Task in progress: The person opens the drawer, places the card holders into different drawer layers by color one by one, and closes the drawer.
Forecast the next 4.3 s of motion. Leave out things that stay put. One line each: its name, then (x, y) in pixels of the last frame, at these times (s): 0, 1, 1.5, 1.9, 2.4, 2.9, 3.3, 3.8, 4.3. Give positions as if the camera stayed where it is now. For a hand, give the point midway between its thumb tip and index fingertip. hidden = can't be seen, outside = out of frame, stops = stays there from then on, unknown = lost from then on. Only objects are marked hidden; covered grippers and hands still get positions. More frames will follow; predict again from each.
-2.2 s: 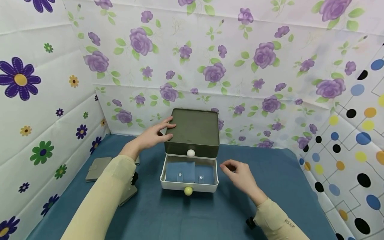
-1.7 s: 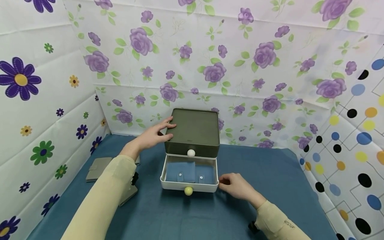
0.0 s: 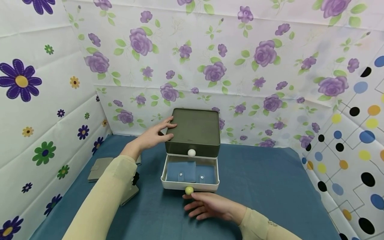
white drawer with yellow knob: (190, 178) (190, 177) (190, 174) (189, 173) (189, 173) (189, 172) (190, 169) (190, 169) (191, 166)
right hand: (186, 194) (184, 190) (183, 185) (183, 182) (184, 177) (184, 178) (185, 174) (182, 179) (183, 174)

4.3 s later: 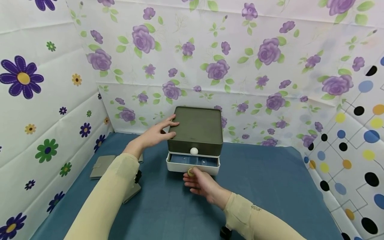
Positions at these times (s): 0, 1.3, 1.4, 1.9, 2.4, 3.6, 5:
right hand: (185, 172) (187, 163) (186, 163) (187, 163) (189, 164) (220, 132) (213, 133)

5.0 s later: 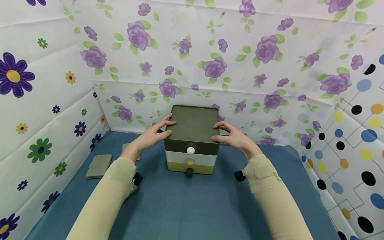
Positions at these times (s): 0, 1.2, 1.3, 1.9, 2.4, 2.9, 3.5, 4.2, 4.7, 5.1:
left hand: (172, 126) (161, 135) (159, 140) (176, 169) (186, 172) (190, 170) (190, 171) (190, 171) (190, 174) (189, 176)

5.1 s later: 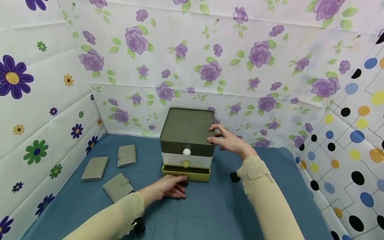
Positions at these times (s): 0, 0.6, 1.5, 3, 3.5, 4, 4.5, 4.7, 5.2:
yellow-green drawer with dark knob: (186, 173) (186, 176) (186, 179) (185, 182) stops
left hand: (185, 178) (181, 185) (181, 194) (181, 201) (181, 199) (173, 199) (160, 189) (156, 182) (146, 176)

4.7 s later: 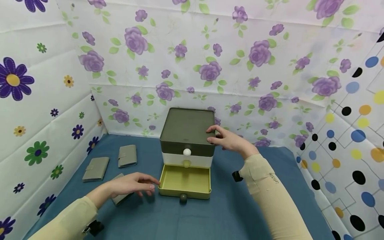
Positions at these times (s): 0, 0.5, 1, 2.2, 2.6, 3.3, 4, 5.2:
grey card holder: (119, 196) (119, 196) (119, 196) (126, 192) (126, 191) (129, 190) (127, 191) (133, 184)
left hand: (156, 182) (147, 176) (133, 182) (123, 191) (124, 191) (129, 191) (129, 190) (134, 185)

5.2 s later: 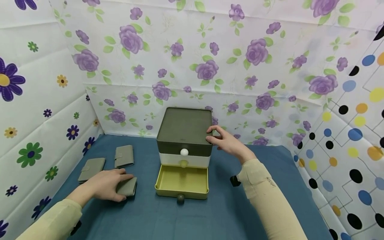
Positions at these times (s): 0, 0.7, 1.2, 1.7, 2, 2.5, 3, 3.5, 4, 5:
grey card holder: (126, 187) (127, 184) (132, 180) (144, 177) (152, 178) (166, 179) (172, 179) (173, 180) (174, 182) (175, 184)
left hand: (131, 186) (132, 182) (136, 179) (148, 176) (156, 176) (168, 176) (175, 177) (179, 179) (179, 181) (178, 183)

